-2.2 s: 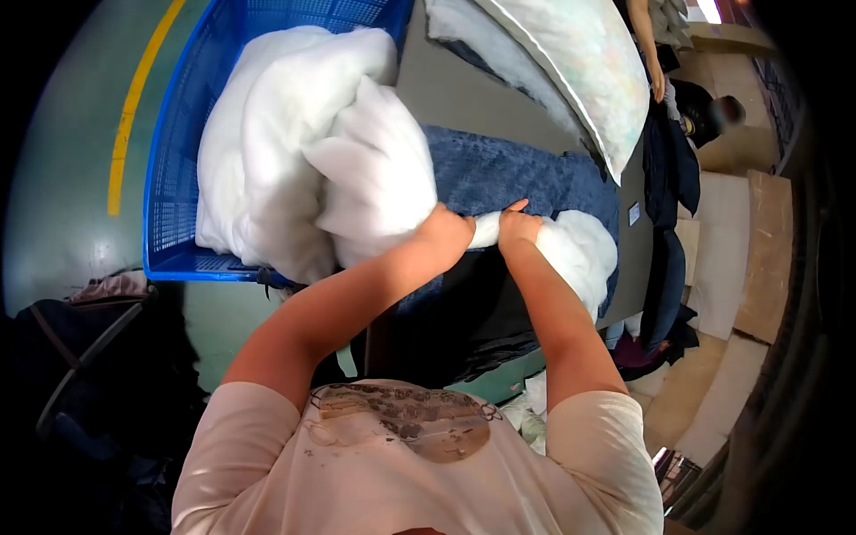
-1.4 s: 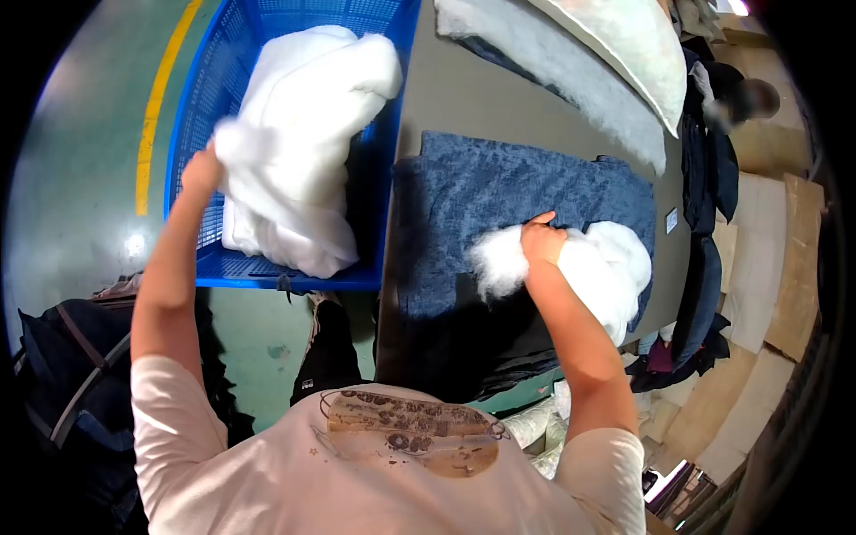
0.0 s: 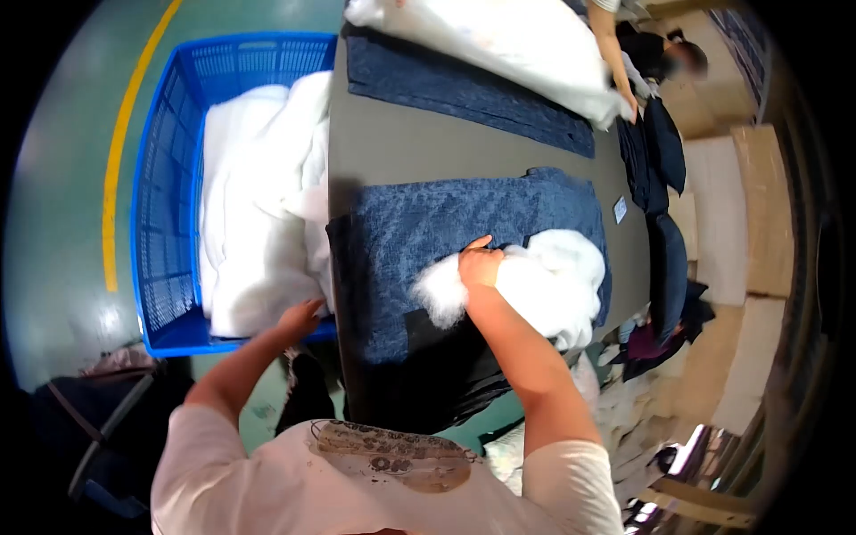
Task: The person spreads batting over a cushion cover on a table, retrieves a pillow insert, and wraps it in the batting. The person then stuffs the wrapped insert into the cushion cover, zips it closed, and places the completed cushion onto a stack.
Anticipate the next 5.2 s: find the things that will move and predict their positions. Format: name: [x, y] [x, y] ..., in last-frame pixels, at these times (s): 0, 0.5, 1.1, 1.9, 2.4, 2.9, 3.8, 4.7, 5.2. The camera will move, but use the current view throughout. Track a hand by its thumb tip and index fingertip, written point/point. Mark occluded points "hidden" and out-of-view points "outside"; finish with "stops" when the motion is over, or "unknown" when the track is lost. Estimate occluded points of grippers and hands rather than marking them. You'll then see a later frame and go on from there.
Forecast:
white batting sheet: [542, 281] [562, 307] [580, 424] [624, 236] [586, 229] [619, 276] [536, 278] [546, 300] [524, 331]
left hand: [318, 315]/[323, 304] [367, 393]/[378, 370] [421, 413]/[446, 396] [434, 284]/[430, 253] [431, 276]/[430, 245] [457, 276]/[454, 247] [418, 343]/[415, 323] [507, 376]/[495, 343] [487, 410]/[486, 391]
right hand: [474, 254]/[488, 235] [486, 294]/[491, 275] [584, 406]/[589, 394] [623, 197]/[631, 167] [568, 270]/[579, 254] [603, 289]/[597, 290] [578, 289]/[580, 281] [499, 203]/[504, 205] [451, 120]/[438, 123]

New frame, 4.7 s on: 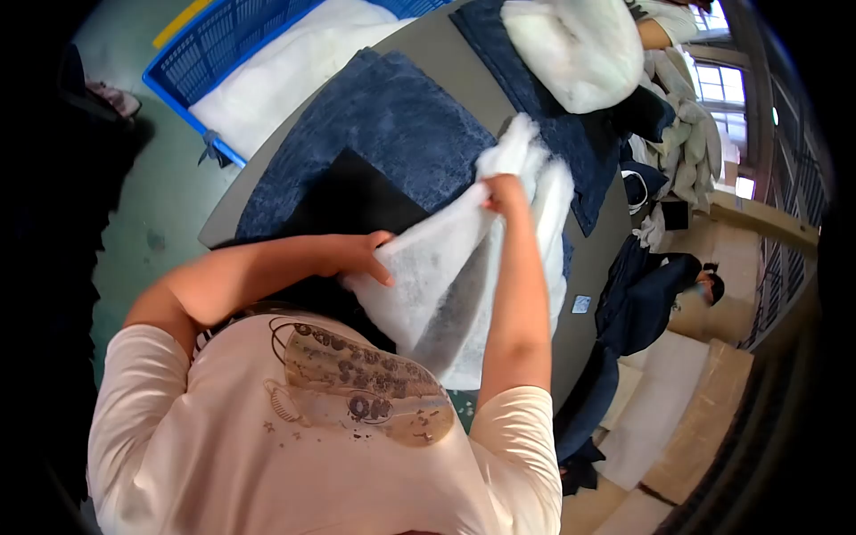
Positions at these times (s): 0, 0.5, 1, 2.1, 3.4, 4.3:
white batting sheet: [475, 267] [432, 239] [333, 182] [364, 192] [452, 276] [424, 248]
left hand: [388, 286]/[399, 257] [342, 275]/[357, 268] [201, 220]/[202, 217] [284, 218]/[278, 185] [311, 258]/[334, 225] [309, 138]/[307, 104]
right hand: [489, 169]/[491, 178] [499, 66]/[488, 65] [368, 17]/[368, 21] [420, 71]/[403, 67] [498, 371]/[500, 372] [562, 343]/[570, 335]

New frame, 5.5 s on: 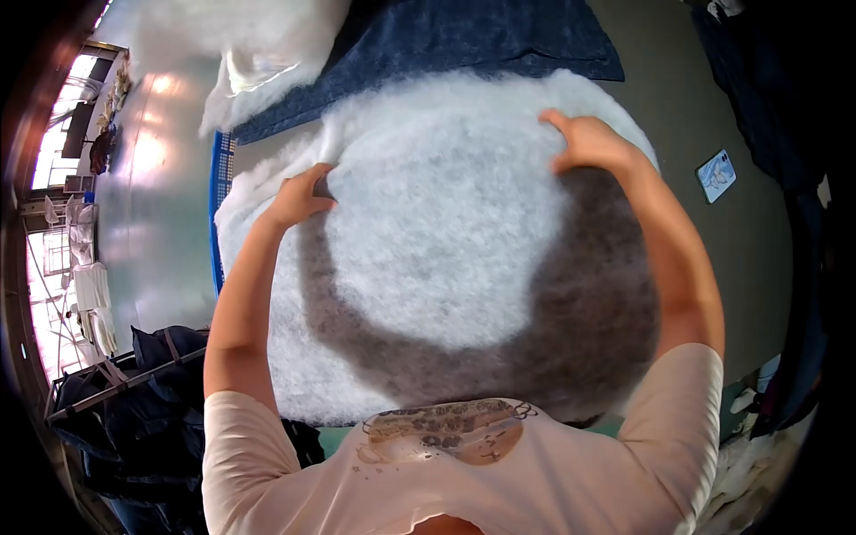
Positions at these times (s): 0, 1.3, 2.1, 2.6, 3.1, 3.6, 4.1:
white batting sheet: [448, 247] [452, 366] [543, 511] stops
left hand: [331, 207]/[330, 168] [328, 396]/[312, 377] [371, 425]/[382, 431] [422, 459]/[440, 459] [466, 516]/[467, 508] outside outside
right hand: [560, 167]/[548, 118] [689, 343]/[690, 338] [392, 520]/[388, 522] outside outside outside outside

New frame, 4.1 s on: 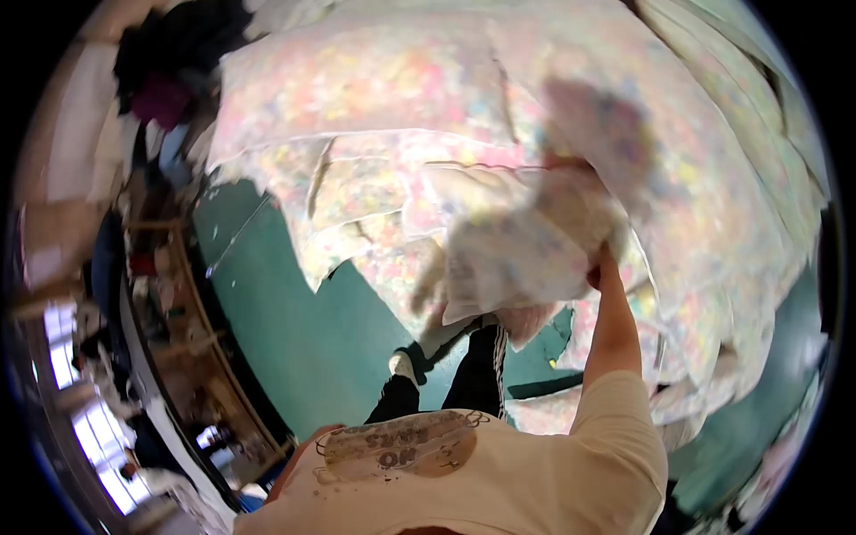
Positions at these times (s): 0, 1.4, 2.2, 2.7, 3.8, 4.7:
pillow insert with multicolored filling: [522, 241] [248, 462] [181, 488] [182, 474] [180, 456] [186, 473]
left hand: [346, 424]/[346, 418] [285, 514]/[292, 505] [210, 524]/[212, 523] [212, 519]/[211, 521] [174, 464]/[170, 463] [192, 494]/[193, 497]
right hand: [603, 239]/[599, 261] [228, 467]/[231, 468] [157, 486]/[159, 483] [170, 481]/[171, 479] [167, 459]/[166, 459] [159, 466]/[158, 465]

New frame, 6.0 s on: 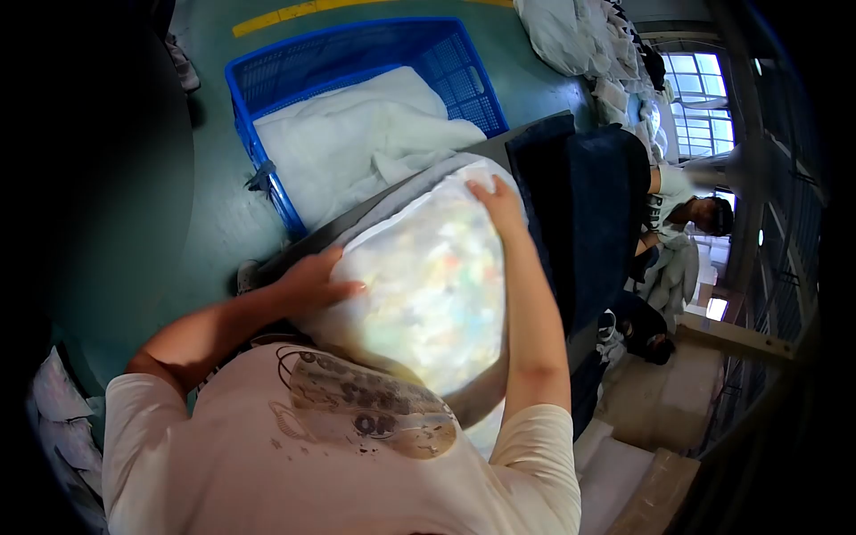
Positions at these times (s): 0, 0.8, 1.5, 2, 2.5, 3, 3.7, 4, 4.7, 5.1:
white batting sheet: [415, 187] [415, 187] [415, 187] [415, 187] [493, 266] [493, 266] [510, 291] [493, 249] [498, 290] [496, 293]
pillow insert with multicolored filling: [421, 281] [428, 291] [433, 322] [480, 371] [459, 342] [458, 341] [477, 371] [462, 342] [450, 356] [456, 352]
left hand: [360, 294]/[348, 267] [382, 269]/[385, 264] [316, 285]/[315, 265] [530, 327]/[549, 314] [519, 229]/[511, 208] [520, 261]/[510, 247] [480, 242]/[503, 206] [460, 217]/[489, 204] [389, 224]/[391, 216] [393, 293]/[402, 268]
right hand: [463, 186]/[477, 180] [483, 163]/[489, 160] [506, 375]/[518, 345] [540, 414]/[546, 410] [543, 365]/[548, 361] [530, 373]/[527, 372] [537, 440]/[542, 436] [560, 388]/[585, 366] [475, 432]/[515, 406] [455, 422]/[500, 390]

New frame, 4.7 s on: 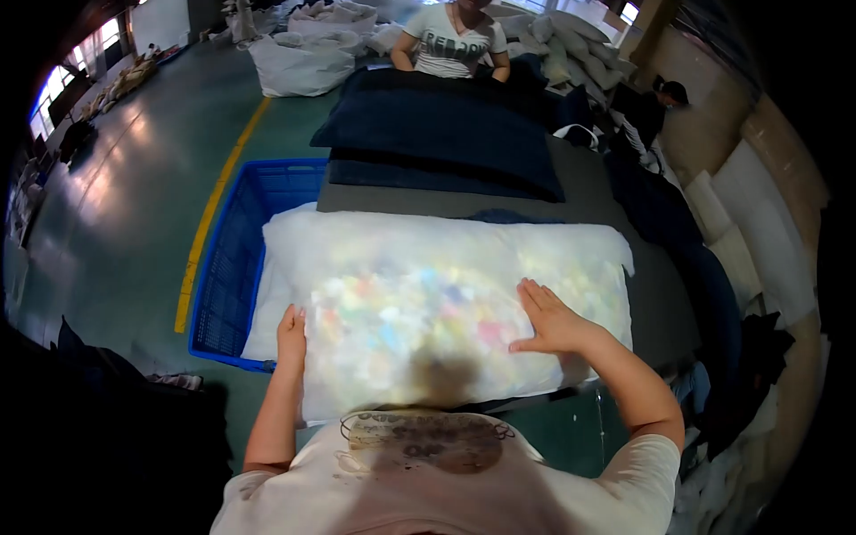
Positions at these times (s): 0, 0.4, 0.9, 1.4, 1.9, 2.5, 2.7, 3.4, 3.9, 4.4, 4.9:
white batting sheet: [448, 241] [450, 243] [452, 205] [591, 169] [603, 251] [630, 260] [639, 254] [556, 271] [577, 260] [642, 365] [588, 470]
pillow insert with multicolored filling: [448, 321] [453, 314] [480, 297] [616, 288] [610, 282] [626, 300] [632, 290] [565, 293] [577, 290] [651, 404] [594, 507]
blue and black cushion cover: hidden [530, 339] [530, 339] [530, 339] [530, 339] [530, 339] [530, 339] [530, 339] [530, 339] [530, 339] [479, 328]
left hand: [304, 313]/[305, 308] [335, 341]/[325, 324] [348, 276]/[339, 279] [680, 250]/[673, 239] [659, 343]/[661, 335] [690, 321]/[701, 280] [691, 305]/[690, 257] [630, 247]/[613, 234] [677, 290]/[663, 276] [487, 369]/[486, 357] [480, 382]/[483, 375]
right hand: [521, 344]/[524, 288] [517, 352]/[510, 293] [520, 340]/[520, 285] [638, 305]/[633, 282] [658, 201]/[665, 200] [682, 215]/[679, 216] [696, 220]/[683, 222] [596, 269]/[592, 273] [624, 290]/[619, 288] [677, 333]/[678, 325] [641, 409]/[649, 392]

